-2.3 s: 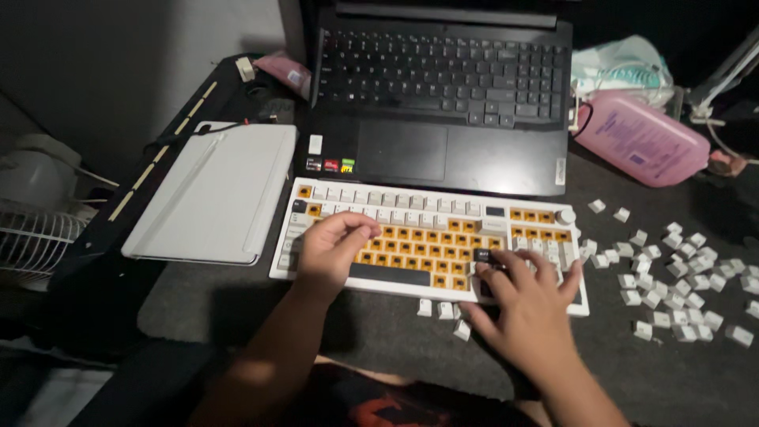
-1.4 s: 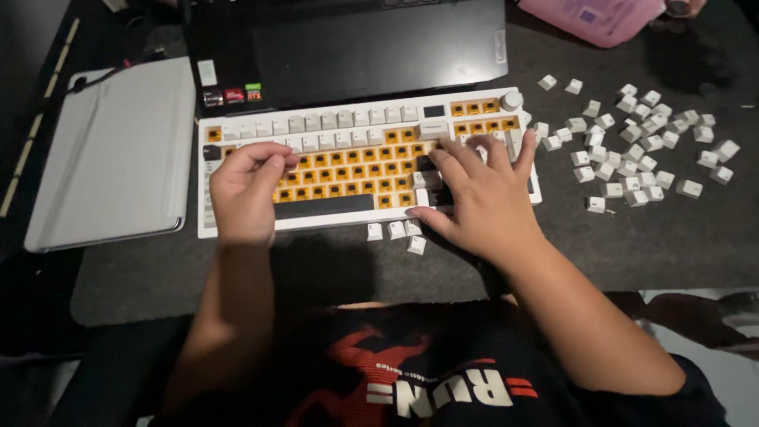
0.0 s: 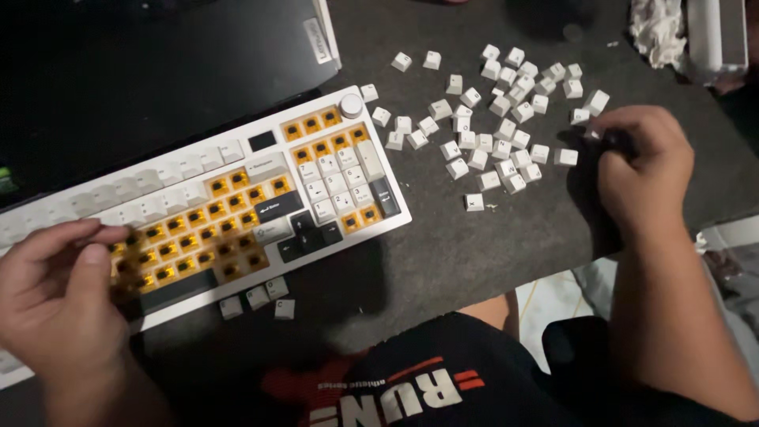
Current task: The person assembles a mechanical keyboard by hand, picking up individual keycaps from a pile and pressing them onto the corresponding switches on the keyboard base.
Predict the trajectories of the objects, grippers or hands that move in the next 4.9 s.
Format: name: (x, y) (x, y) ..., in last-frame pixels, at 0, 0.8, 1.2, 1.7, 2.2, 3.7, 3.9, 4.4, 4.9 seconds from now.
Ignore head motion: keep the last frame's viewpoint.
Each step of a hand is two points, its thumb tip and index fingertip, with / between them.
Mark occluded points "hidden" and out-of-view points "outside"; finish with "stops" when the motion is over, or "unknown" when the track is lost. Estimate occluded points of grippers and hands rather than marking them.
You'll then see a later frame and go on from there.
wide white keycap: hidden hidden hidden hidden (356, 202) (275, 189) (277, 187) (271, 193) (273, 187)
left hand: (101, 250)/(94, 230) (95, 243)/(90, 231) (104, 265)/(104, 257) (99, 276)/(103, 269) (208, 298)/(191, 276) (222, 282)/(220, 265) (225, 284)/(223, 266) (228, 284)/(221, 266) (231, 272)/(221, 255)
right hand: (615, 153)/(604, 135) (564, 163)/(549, 155) (559, 159)/(547, 140) (559, 138)/(555, 128) (389, 215)/(370, 184) (285, 182)/(277, 169) (287, 180)/(284, 167) (284, 198)/(276, 190) (283, 200)/(276, 192)

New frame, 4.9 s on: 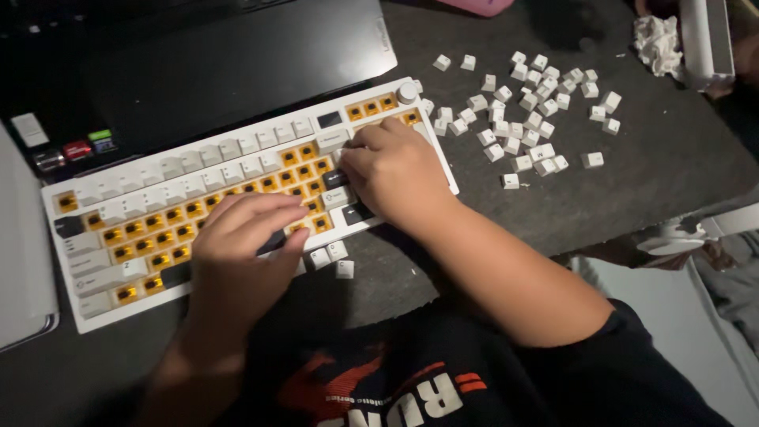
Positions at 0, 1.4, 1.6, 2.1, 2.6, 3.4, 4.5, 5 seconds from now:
small white keycap: (428, 107) (428, 107) (428, 107) (428, 107) (428, 107) (428, 107) (387, 130) (282, 230)
left hand: (303, 231)/(299, 211) (296, 218)/(291, 197) (294, 224)/(292, 200) (307, 213)/(300, 198) (307, 217)/(300, 202) (309, 222)/(299, 205) (306, 218)/(297, 193) (307, 231)/(275, 171)
right hand: (347, 169)/(342, 160) (318, 217)/(328, 163) (319, 218)/(325, 164) (317, 221)/(326, 165) (316, 223)/(326, 165) (317, 230)/(322, 160) (395, 141)/(386, 122) (313, 243)/(304, 215)

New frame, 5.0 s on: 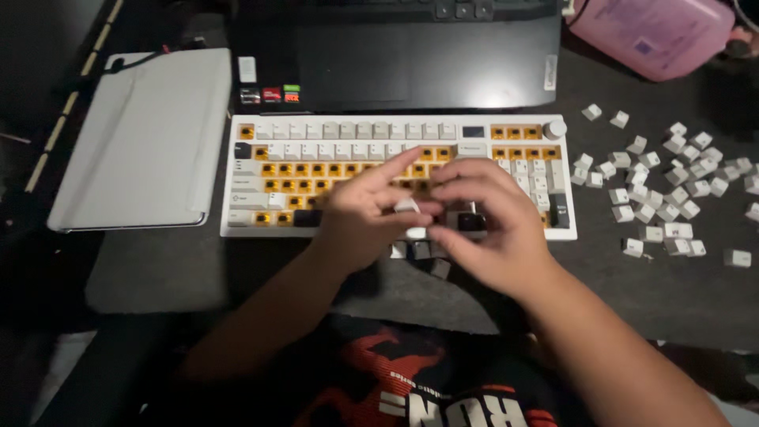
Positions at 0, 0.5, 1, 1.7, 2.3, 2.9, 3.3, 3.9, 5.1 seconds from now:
small white keycap: (408, 209) (456, 142) (436, 155) (440, 155) hidden hidden hidden hidden hidden
left hand: (427, 216)/(418, 161) (367, 180)/(368, 134) (378, 181)/(378, 156) (386, 185)/(383, 170) (358, 177)/(355, 158) (392, 188)/(387, 167) (396, 193)/(391, 168) (400, 196)/(381, 158) (392, 193)/(377, 169)
right hand: (435, 225)/(439, 198) (456, 154)/(454, 137) (442, 162)/(436, 141) (448, 160)/(444, 150) (411, 208)/(429, 151) (414, 218)/(437, 142) (414, 218)/(432, 156) (416, 223)/(429, 164) (419, 226)/(432, 168)

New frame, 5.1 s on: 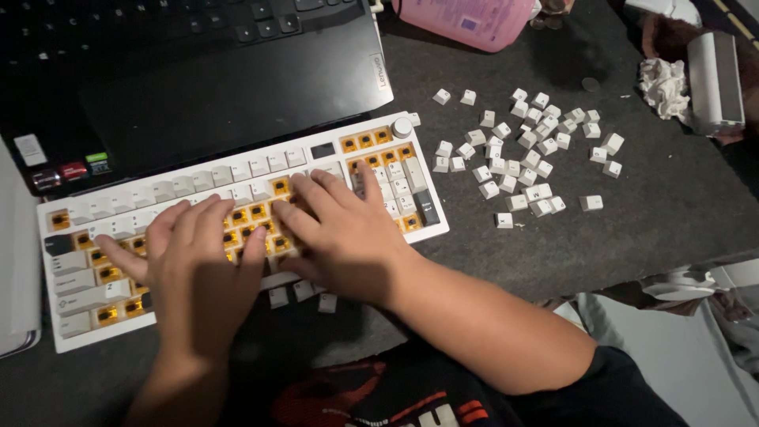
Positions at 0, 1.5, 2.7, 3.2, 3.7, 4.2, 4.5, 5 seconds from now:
small white keycap: (502, 130) (502, 130) (502, 130) (502, 130) (502, 130) (502, 130) (502, 124) (482, 124)
left hand: (255, 235)/(229, 214) (262, 236)/(233, 211) (262, 233)/(230, 205) (264, 231)/(233, 203) (267, 236)/(200, 182) (264, 232)/(239, 206) (264, 234)/(247, 213) (272, 242)/(254, 219)
right hand: (289, 269)/(280, 204) (289, 263)/(282, 193) (296, 266)/(284, 204) (293, 268)/(278, 196) (289, 269)/(281, 180) (505, 140)/(485, 114) (534, 137)/(515, 117) (485, 135)/(491, 93)

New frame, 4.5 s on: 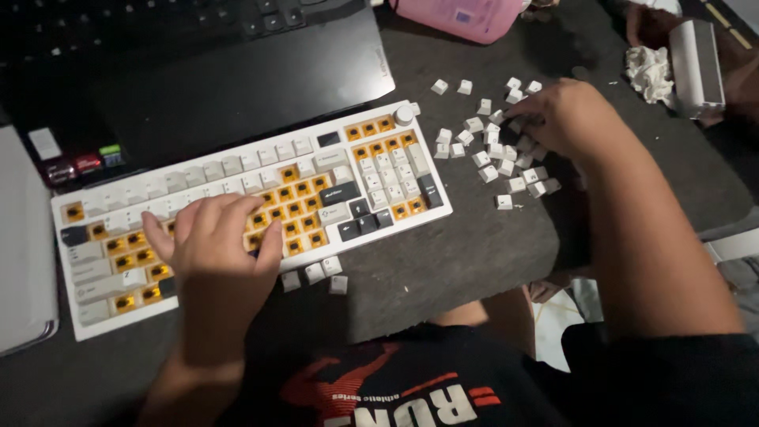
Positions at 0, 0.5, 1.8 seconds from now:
small white keycap: (498, 116) (474, 115) (262, 179)
left hand: (273, 224)/(256, 204) (281, 231)/(264, 210) (294, 249)/(276, 228)
right hand: (529, 127)/(511, 109) (482, 124)/(485, 83) (295, 175)/(283, 159)

